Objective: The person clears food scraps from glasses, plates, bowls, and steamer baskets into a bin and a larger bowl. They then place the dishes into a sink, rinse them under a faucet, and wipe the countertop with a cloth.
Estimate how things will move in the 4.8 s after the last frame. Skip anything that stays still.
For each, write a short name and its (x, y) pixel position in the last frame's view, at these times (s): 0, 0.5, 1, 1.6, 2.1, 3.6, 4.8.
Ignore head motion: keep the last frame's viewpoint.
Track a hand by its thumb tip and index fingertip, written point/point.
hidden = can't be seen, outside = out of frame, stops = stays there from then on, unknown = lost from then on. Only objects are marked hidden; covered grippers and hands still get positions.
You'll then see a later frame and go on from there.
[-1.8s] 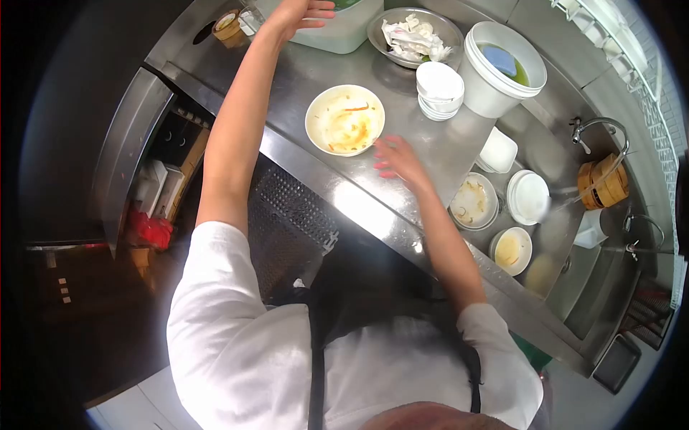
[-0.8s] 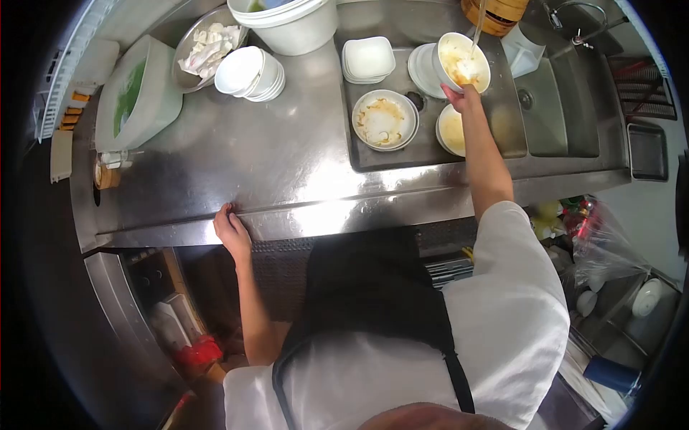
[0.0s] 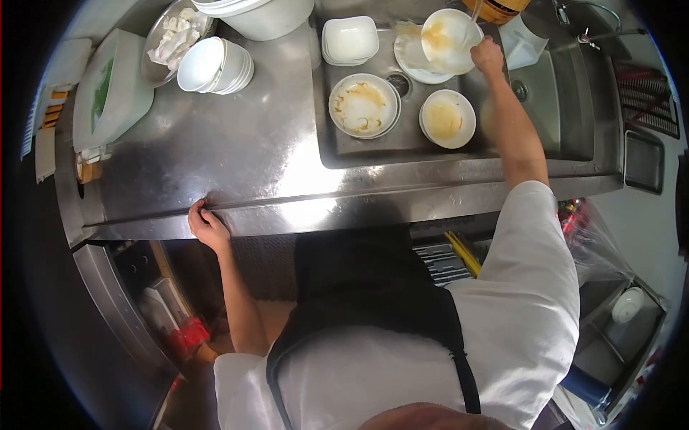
large white sauce-stained bowl: (451, 41) (451, 116) (447, 119) stops
small white sauce dish: (87, 155) (87, 155) (87, 155) (87, 155) (91, 171) (456, 45) outside
bamboo steamer basket: (88, 169) (88, 169) (88, 169) (88, 169) (85, 183) (205, 180) (241, 167)
left hand: (203, 211)/(200, 202) (201, 216)/(196, 207) (152, 224)/(143, 215) (90, 178)/(88, 177) (87, 188)/(85, 185) (181, 195)/(171, 179) (209, 188)/(202, 173)
right hand: (480, 47)/(487, 41) (468, 95)/(460, 81) (464, 93)/(469, 86) (223, 180)/(223, 172) (176, 196)/(178, 186) (459, 50)/(458, 50) outside

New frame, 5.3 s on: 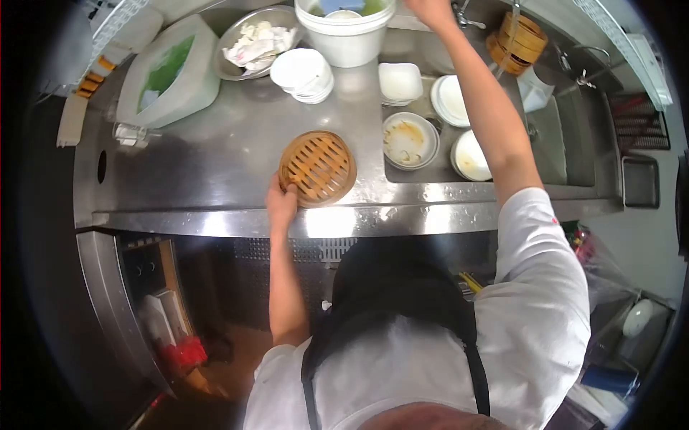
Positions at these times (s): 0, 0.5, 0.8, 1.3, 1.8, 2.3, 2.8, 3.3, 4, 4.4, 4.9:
bamboo steamer basket: (318, 168) (435, 140) (533, 96) (534, 25) stops
translucent plastic jug scoop: (535, 90) (535, 90) (535, 90) (535, 90) (537, 87) (531, 101) (542, 134) (535, 139) (530, 156) (555, 137) (468, 128)
chrome faucet handle: (473, 24) (473, 24) (473, 24) (477, 21) (452, 17) (459, 16) stops
left hand: (290, 186)/(285, 171) (413, 143)/(410, 131) (517, 81)/(499, 72) (489, 33)/(475, 15) (463, 10)/(450, 14) (451, 136)/(444, 135) (453, 132)/(446, 130) (437, 125)/(433, 126) (438, 128)/(435, 129) (513, 109)/(515, 111) (426, 110)/(430, 108)
right hand: outside (493, 63)/(488, 64) (550, 89)/(541, 84) (554, 24)/(550, 33) (552, 87)/(548, 91) (550, 114)/(544, 121) (554, 139)/(553, 146) (542, 150)/(545, 158) (546, 158)/(543, 160) (577, 154)/(574, 149) (513, 136)/(505, 132)

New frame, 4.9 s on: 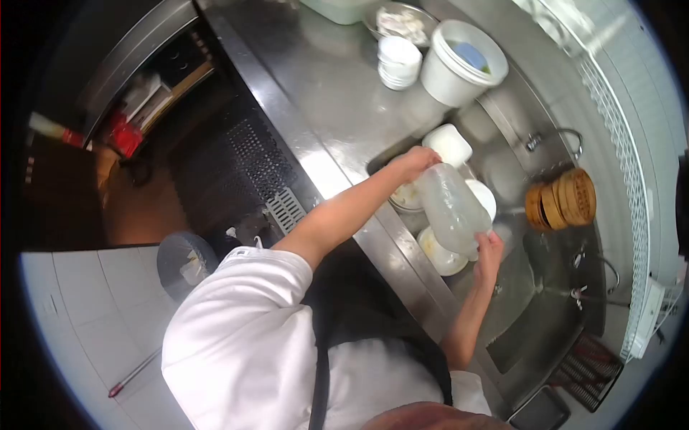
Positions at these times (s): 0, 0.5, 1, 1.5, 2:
translucent plastic jug scoop: (454, 209) (352, 140) (370, 121) (508, 278) (502, 306)
left hand: (438, 159)/(442, 161) (307, 129)/(306, 120) (284, 93)/(279, 83) (251, 101)/(241, 91) (202, 214)/(193, 213)
right hand: (478, 235)/(476, 227) (381, 147)/(381, 149) (397, 149)/(399, 146) (519, 299)/(509, 302) (531, 304)/(525, 296)

